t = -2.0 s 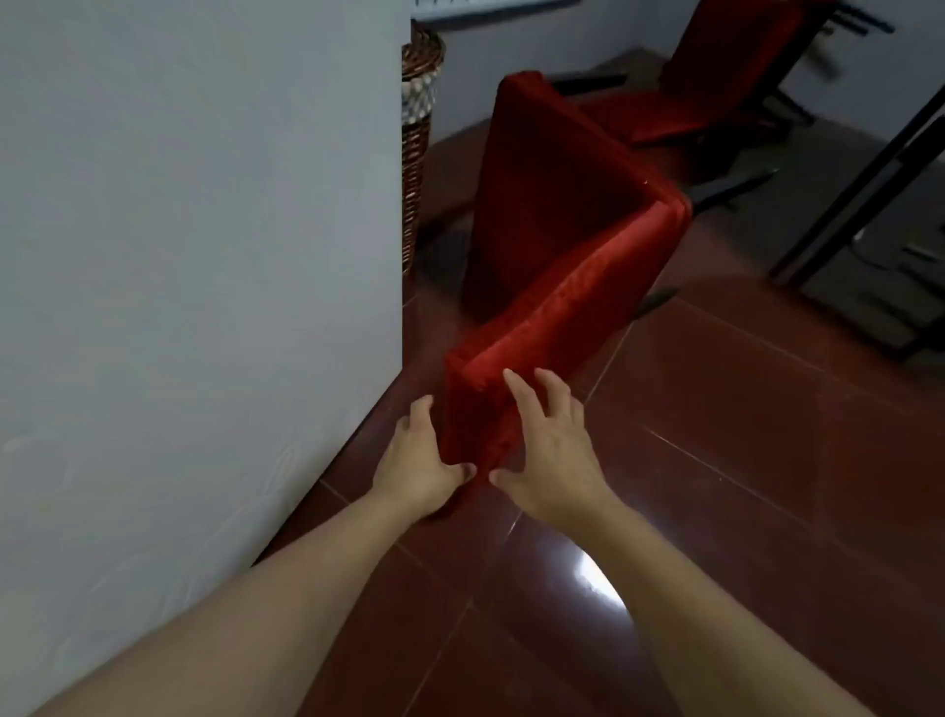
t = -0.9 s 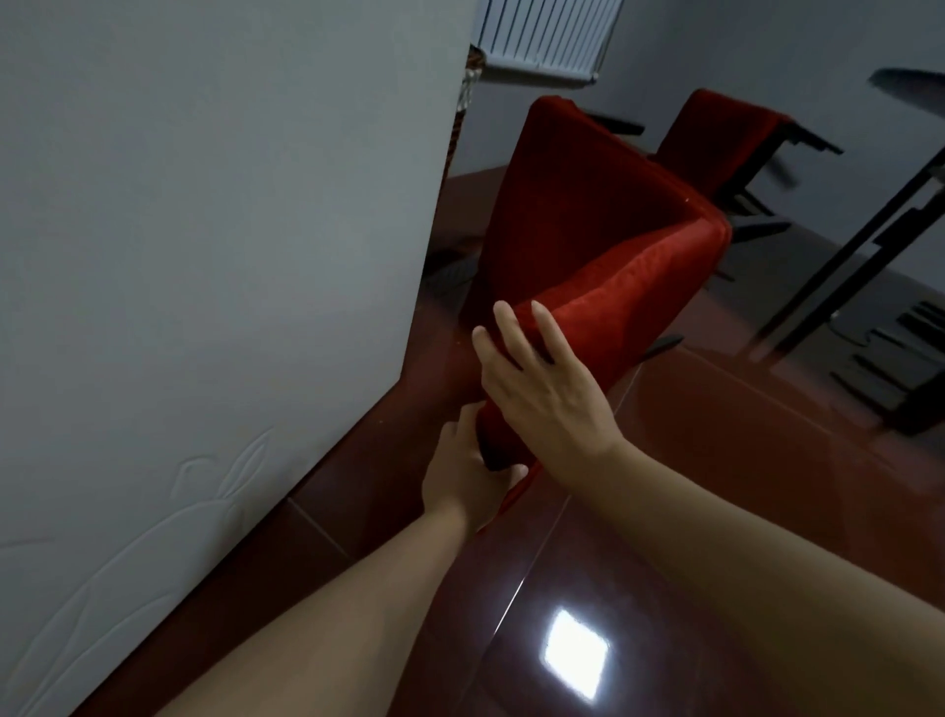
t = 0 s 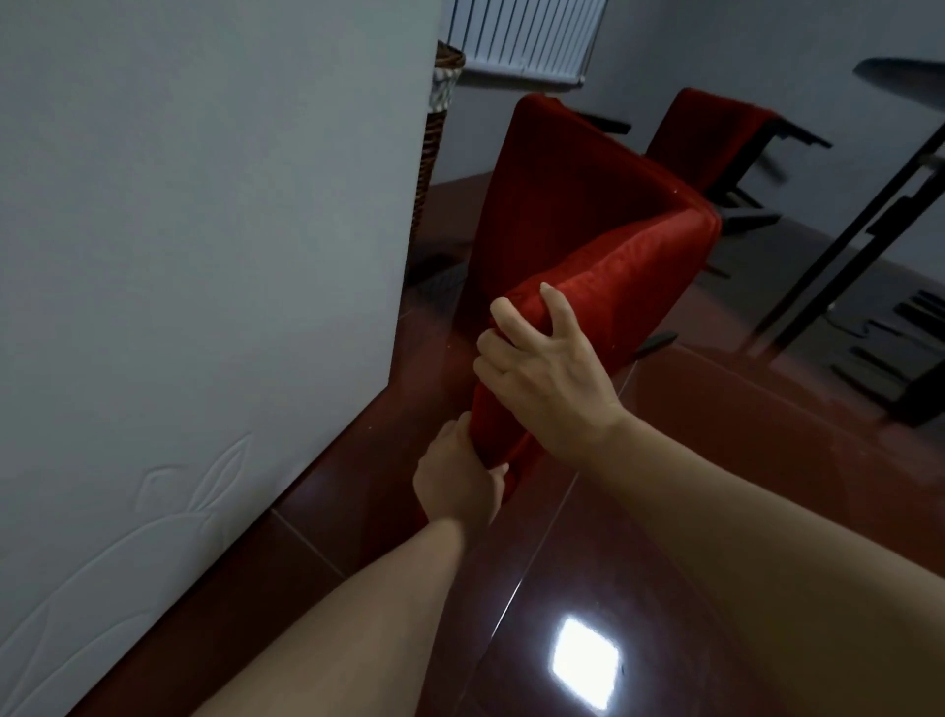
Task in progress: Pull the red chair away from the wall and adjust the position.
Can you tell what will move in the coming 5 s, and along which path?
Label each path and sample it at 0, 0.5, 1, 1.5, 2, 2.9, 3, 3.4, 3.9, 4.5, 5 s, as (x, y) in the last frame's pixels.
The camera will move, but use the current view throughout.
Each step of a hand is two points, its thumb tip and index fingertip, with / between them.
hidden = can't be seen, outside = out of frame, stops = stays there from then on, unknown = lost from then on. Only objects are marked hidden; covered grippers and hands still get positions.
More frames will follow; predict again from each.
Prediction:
red covered chair with black legs: (576, 266) (611, 226) (777, 35) outside outside outside outside outside outside outside outside
left hand: (511, 459)/(479, 422) (534, 429)/(503, 390) (674, 269)/(637, 230) outside outside outside outside outside outside outside outside
right hand: (513, 385)/(488, 350) (536, 349)/(518, 315) (724, 128)/(714, 101) outside outside outside outside outside outside outside outside

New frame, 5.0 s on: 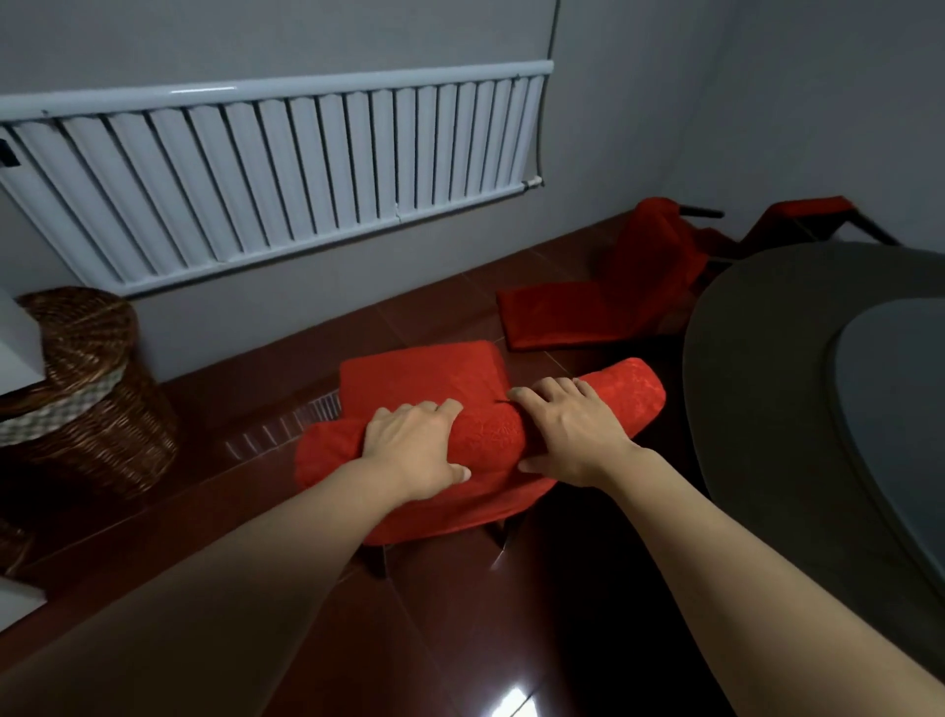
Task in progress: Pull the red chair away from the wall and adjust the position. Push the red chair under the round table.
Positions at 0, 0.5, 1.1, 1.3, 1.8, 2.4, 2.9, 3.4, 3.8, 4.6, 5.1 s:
red covered chair with black legs: (458, 441) (468, 470) (468, 470) (468, 470) (468, 470) (468, 470) (468, 470) (468, 470) (468, 470) hidden hidden
left hand: (475, 461)/(458, 394) (367, 397)/(358, 344) (200, 295)/(221, 250) (216, 265)/(237, 223) (280, 182)/(296, 157) (336, 136)/(358, 124) (419, 144)/(442, 136) (476, 153)/(495, 148) (498, 180)/(516, 176) (499, 290)/(517, 285) (503, 317)/(522, 309)
right hand: (514, 459)/(507, 383) (426, 395)/(444, 324) (269, 317)/(305, 250) (274, 287)/(307, 224) (316, 202)/(345, 163) (357, 163)/(391, 140) (430, 166)/(464, 152) (484, 171)/(513, 162) (498, 194)/(526, 189) (505, 301)/(526, 295) (503, 324)/(524, 316)

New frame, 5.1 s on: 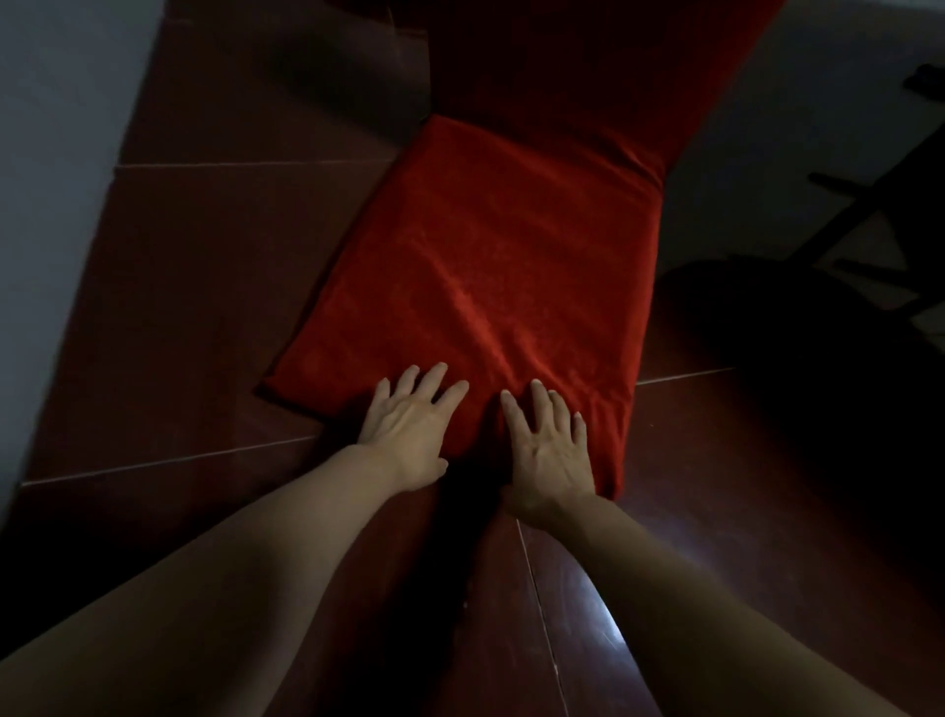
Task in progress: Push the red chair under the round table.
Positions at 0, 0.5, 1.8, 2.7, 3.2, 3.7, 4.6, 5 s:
red covered chair with black legs: (543, 170) (543, 170) (543, 210) (552, 183) (582, 126) outside outside hidden
left hand: (447, 456)/(466, 368) (438, 444)/(472, 352) (489, 459)/(518, 371) (464, 431)/(514, 368) (468, 433)/(529, 360) outside unknown
right hand: (485, 476)/(507, 381) (480, 453)/(504, 364) (556, 472)/(558, 400) (561, 445)/(568, 398) (581, 428)/(580, 370) outside unknown

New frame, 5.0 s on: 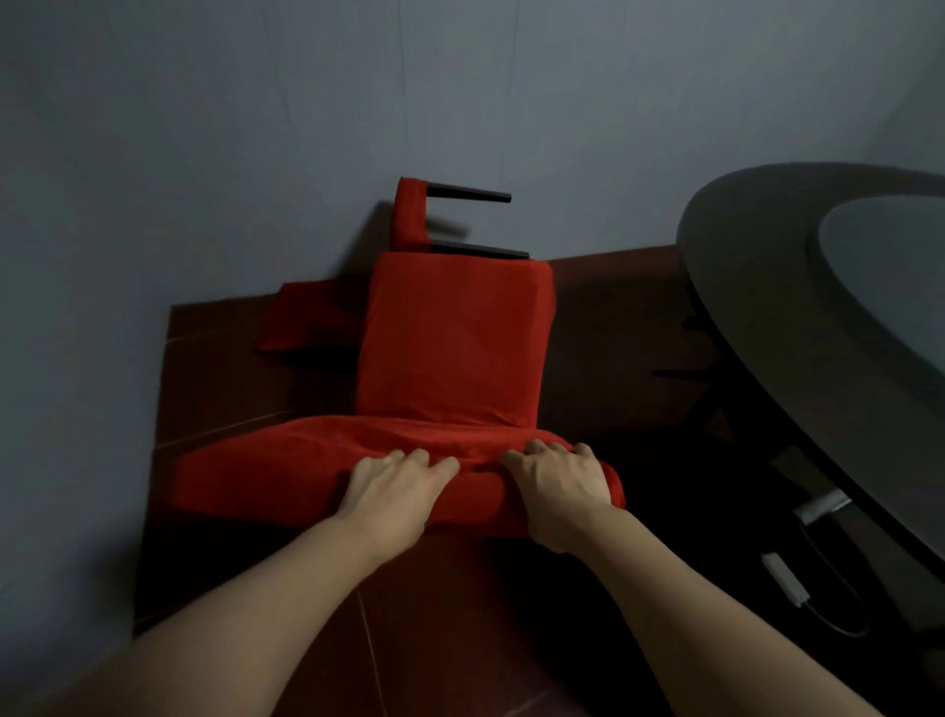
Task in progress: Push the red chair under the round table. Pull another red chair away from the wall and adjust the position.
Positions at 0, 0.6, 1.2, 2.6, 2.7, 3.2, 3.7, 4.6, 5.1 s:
red covered chair with black legs: (443, 407) (444, 437) (417, 553) (445, 687) (447, 654) (428, 518) (449, 455) (458, 445) (458, 445)
left hand: (418, 496)/(454, 448) (354, 537)/(396, 481) (295, 680)/(352, 617) outside/(388, 704) outside/(400, 657) (406, 544)/(423, 459) (416, 439)/(426, 366) (392, 447)/(390, 327) (152, 361)/(131, 233)
right hand: (526, 503)/(502, 449) (502, 540)/(468, 487) (486, 697)/(442, 635) outside/(564, 653) outside/(560, 616) (540, 545)/(541, 442) (530, 445)/(534, 362) (536, 451)/(537, 316) (336, 335)/(340, 200)

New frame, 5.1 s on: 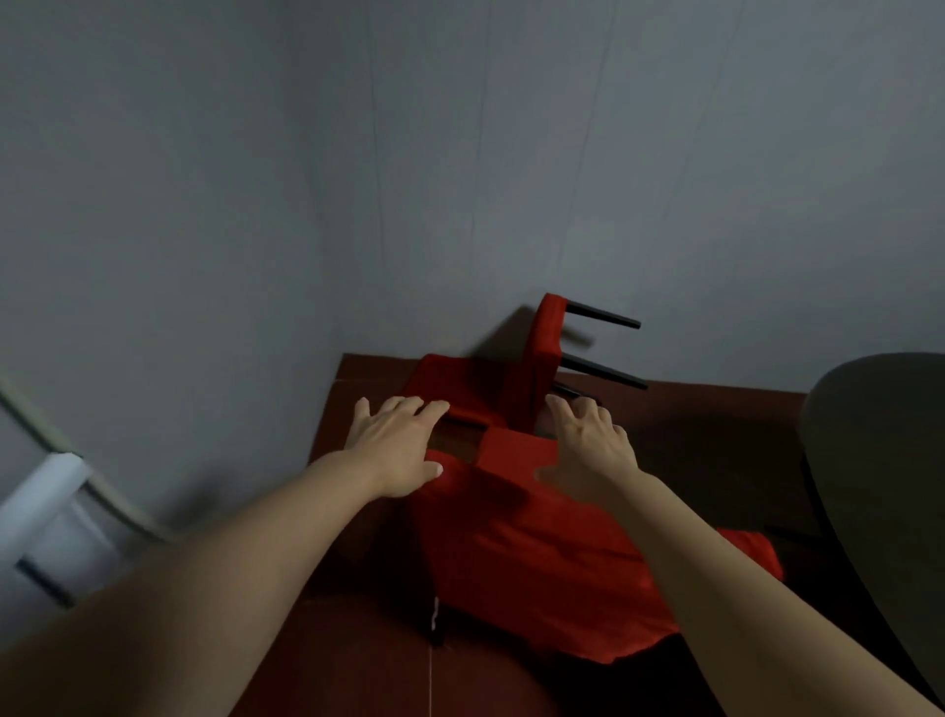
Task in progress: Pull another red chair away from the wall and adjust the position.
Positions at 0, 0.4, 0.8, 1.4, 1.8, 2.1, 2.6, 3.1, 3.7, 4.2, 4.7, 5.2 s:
red covered chair with black legs: (517, 381) (517, 381) (517, 381) (517, 381) (517, 381) (517, 381) (517, 381) (517, 381) (517, 381) (517, 381) (495, 399) (495, 399)
left hand: (444, 460)/(446, 389) (369, 363)/(380, 309) (382, 325)/(393, 285) (403, 282)/(416, 255) (390, 257)/(402, 236) (402, 258)/(413, 240) (408, 270)/(419, 256) (401, 310)/(417, 299) (400, 376)/(419, 364) (402, 391)/(419, 383) (409, 387)/(418, 385) (411, 382)/(410, 384)
right hand: (533, 468)/(549, 389) (435, 381)/(464, 324) (435, 336)/(463, 294) (433, 294)/(458, 266) (417, 269)/(439, 248) (422, 267)/(443, 249) (423, 278)/(440, 260) (409, 310)/(423, 296) (413, 382)/(425, 364) (414, 405)/(420, 384) (414, 406)/(420, 385) (415, 411)/(419, 397)

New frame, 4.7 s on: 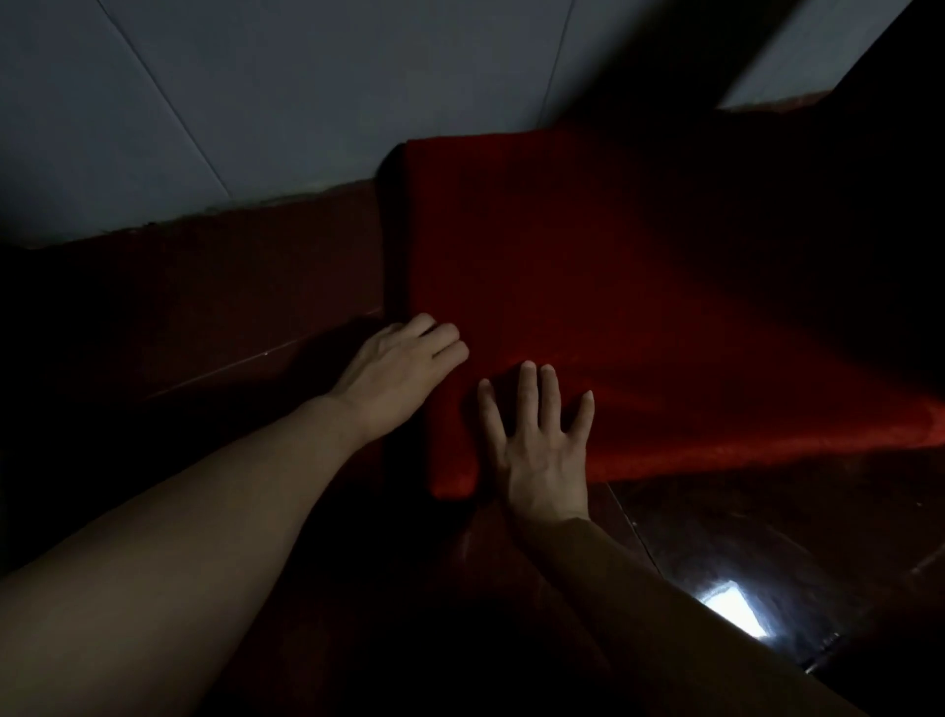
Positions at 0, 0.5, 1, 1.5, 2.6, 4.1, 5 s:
red covered chair with black legs: (753, 288) (765, 290) (767, 293) (854, 256) outside hidden hidden
left hand: (426, 374)/(463, 352) (427, 353)/(438, 375) (396, 376)/(449, 356) (423, 368)/(498, 335) unknown
right hand: (493, 460)/(491, 367) (513, 485)/(499, 415) (520, 479)/(494, 411) (554, 476)/(534, 407) unknown

